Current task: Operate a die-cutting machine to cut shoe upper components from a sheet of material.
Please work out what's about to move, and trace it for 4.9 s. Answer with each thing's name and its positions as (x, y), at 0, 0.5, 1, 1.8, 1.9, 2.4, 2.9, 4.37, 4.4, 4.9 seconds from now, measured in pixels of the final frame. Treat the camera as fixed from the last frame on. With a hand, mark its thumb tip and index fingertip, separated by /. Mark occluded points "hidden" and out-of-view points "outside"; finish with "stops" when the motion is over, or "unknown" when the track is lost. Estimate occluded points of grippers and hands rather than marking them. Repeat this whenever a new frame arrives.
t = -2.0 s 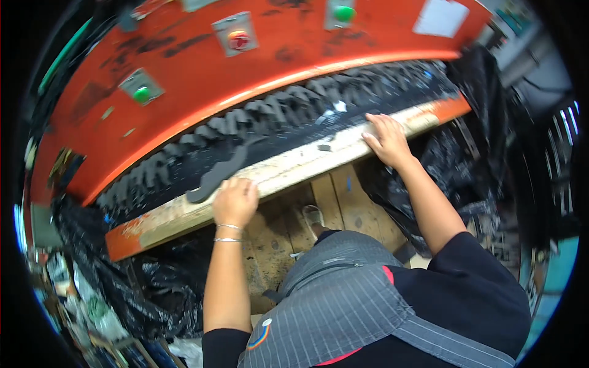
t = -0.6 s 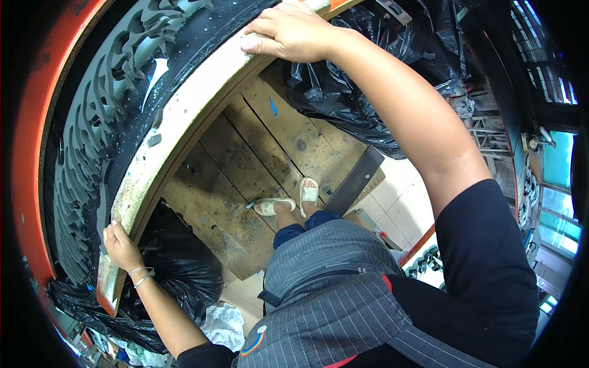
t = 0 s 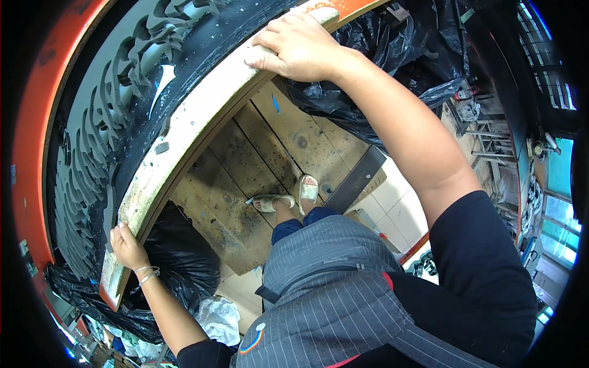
curved metal cutting die: hidden (68, 150) (68, 150) (79, 100) (101, 106) (95, 112) (95, 118) hidden hidden hidden
sliding press table with worn orange edge: (177, 133) (205, 150) (167, 221) (167, 221) (167, 221) (167, 221) (167, 221) (167, 221) (167, 221) (151, 242)
left hand: (120, 224)/(125, 226) (150, 228)/(152, 233) (124, 156)/(116, 158) (121, 125)/(121, 111) (120, 123)/(121, 110) (120, 123)/(120, 109) (118, 123)/(115, 111) unknown
right hand: (250, 63)/(259, 41) (285, 86)/(296, 69) (110, 135)/(105, 124) (115, 86)/(114, 83) (132, 95)/(129, 93) (140, 136)/(125, 100) (136, 140)/(120, 106) (197, 153)/(188, 142) (201, 153)/(191, 140) (230, 127)/(221, 107)

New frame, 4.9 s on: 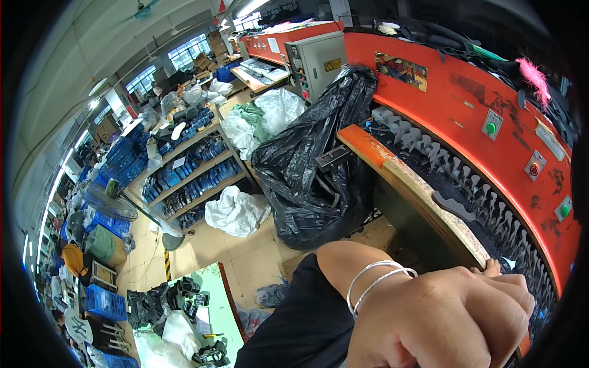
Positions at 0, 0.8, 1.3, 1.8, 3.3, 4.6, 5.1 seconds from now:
curved metal cutting die: hidden (492, 192) (492, 202) (480, 194) (492, 204) hidden hidden
sliding press table with worn orange edge: (437, 210) (410, 230) (410, 230) (410, 230) (410, 230) (457, 224) (450, 227)
left hand: outside (494, 207)/(493, 202) (483, 231)/(482, 222) (482, 211)/(477, 210) (479, 198)/(485, 195) (460, 244)/(457, 242) (462, 238)/(456, 239)
right hand: (475, 271)/(487, 265) (487, 267)/(489, 266) (488, 220)/(491, 212) (479, 212)/(479, 210) (475, 222)/(492, 209) (455, 268)/(467, 243) (470, 279)/(483, 267)

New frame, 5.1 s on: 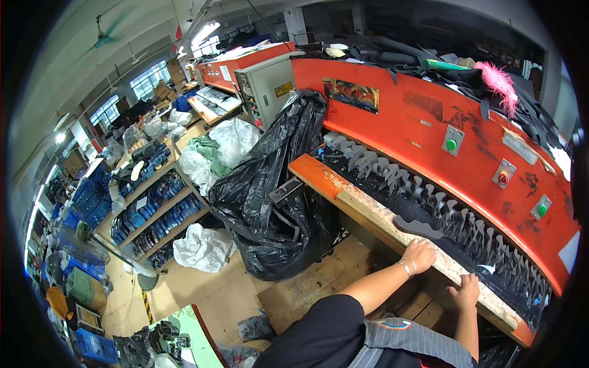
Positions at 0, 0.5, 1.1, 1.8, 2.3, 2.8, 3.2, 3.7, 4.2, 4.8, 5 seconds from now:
curved metal cutting die: hidden hidden (469, 191) (489, 179) (480, 194) stops
sliding press table with worn orange edge: (419, 248) (419, 253) (425, 261) (425, 261) (425, 261) (425, 261) (425, 261) (425, 261) (425, 261) (461, 251) (457, 251)
left hand: (434, 256)/(428, 258) (430, 260)/(425, 261) (458, 211)/(461, 201) (466, 204)/(468, 196) (467, 196)/(471, 188) (468, 196)/(472, 187) (453, 150)/(452, 150) (432, 180)/(425, 184) (444, 250)/(442, 247) (442, 236)/(436, 235) (438, 235)/(431, 234)
right hand: (449, 291)/(462, 278) (449, 297)/(461, 291) (468, 205)/(469, 197) (485, 193)/(482, 190) (464, 220)/(479, 200) (467, 218)/(479, 201) (506, 199)/(522, 189) (503, 208)/(509, 201) (509, 244)/(510, 241) unknown

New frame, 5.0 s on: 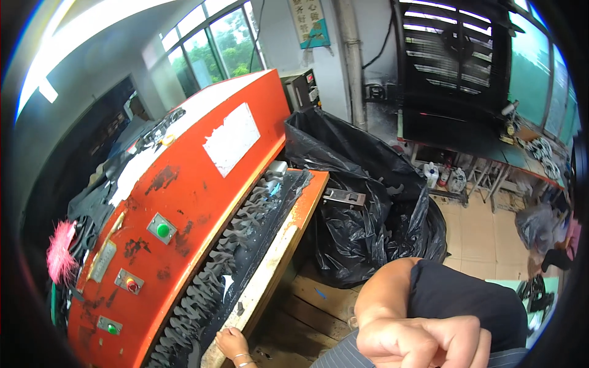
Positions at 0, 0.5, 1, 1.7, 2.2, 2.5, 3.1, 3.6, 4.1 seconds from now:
curved metal cutting die: (185, 286) (185, 286) (185, 284) (192, 258) (207, 265) (213, 266) (221, 271) stops
sliding press table with worn orange edge: (248, 304) (261, 311) (244, 332) stops
wavy dark grey cut foam piece: (194, 354) (194, 354) (194, 354) (194, 354) (194, 354) (194, 354) (194, 354) outside hidden
left hand: (231, 329)/(231, 333) (246, 333)/(244, 338) (206, 294)/(192, 292) (192, 279)/(192, 274) (193, 279)/(191, 270) (194, 278)/(192, 269) (115, 326)/(118, 325) (206, 351)/(200, 351) (236, 311)/(235, 312)

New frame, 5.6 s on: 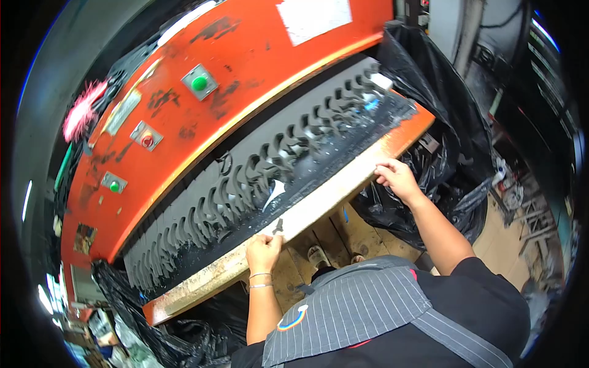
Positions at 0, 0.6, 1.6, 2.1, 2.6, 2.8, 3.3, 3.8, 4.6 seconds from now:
curved metal cutting die: (225, 165) (234, 162) (245, 145) (246, 145) (229, 141) stops
sliding press table with worn orange edge: (290, 224) (284, 245) (284, 245) (284, 245) (284, 245) (284, 245) (284, 245) (278, 183) (297, 217)
left hand: (279, 236)/(271, 242) (242, 177)/(229, 166) (238, 159)/(240, 148) (240, 157)/(240, 146) (124, 186)/(129, 182) (124, 185)/(129, 190) (264, 195)/(261, 198) (267, 186)/(262, 193) (276, 200)/(269, 210)
right hand: (378, 168)/(375, 165) (243, 166)/(241, 160) (257, 173)/(250, 143) (257, 173)/(251, 144) (218, 98)/(219, 87) (223, 98)/(225, 96) (298, 182)/(301, 177) (320, 177)/(315, 155) (350, 197)/(345, 177)

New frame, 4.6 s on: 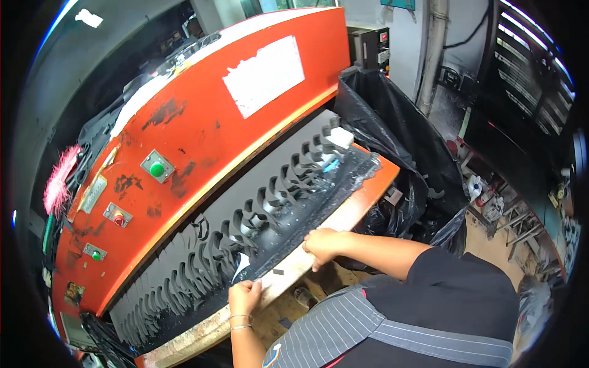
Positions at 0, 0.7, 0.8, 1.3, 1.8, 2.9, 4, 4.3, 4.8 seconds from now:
curved metal cutting die: (201, 227) (219, 224) (218, 226) (217, 198) (221, 197) (221, 197) (221, 223) (219, 227) (224, 234)
large dark grey foam sheet: (216, 230) (216, 230) (216, 230) (216, 230) (234, 211) (236, 211) (237, 239) stops
sliding press table with worn orange edge: (276, 281) (287, 310) stops
left hand: (253, 279)/(249, 286) (247, 240)/(241, 247) (244, 238)/(237, 245) (219, 228)/(211, 221) (234, 252)/(209, 230) (222, 254)/(204, 233) (220, 230)/(216, 218) (223, 231)/(220, 220) (216, 229)/(212, 221)
right hand: (315, 268)/(309, 250) (241, 230)/(239, 224) (241, 230)/(240, 224) (233, 207)/(228, 205) (314, 124)/(333, 120) (315, 124)/(332, 124) (247, 251)/(236, 223) (250, 253)/(236, 226) (250, 247)/(234, 216)

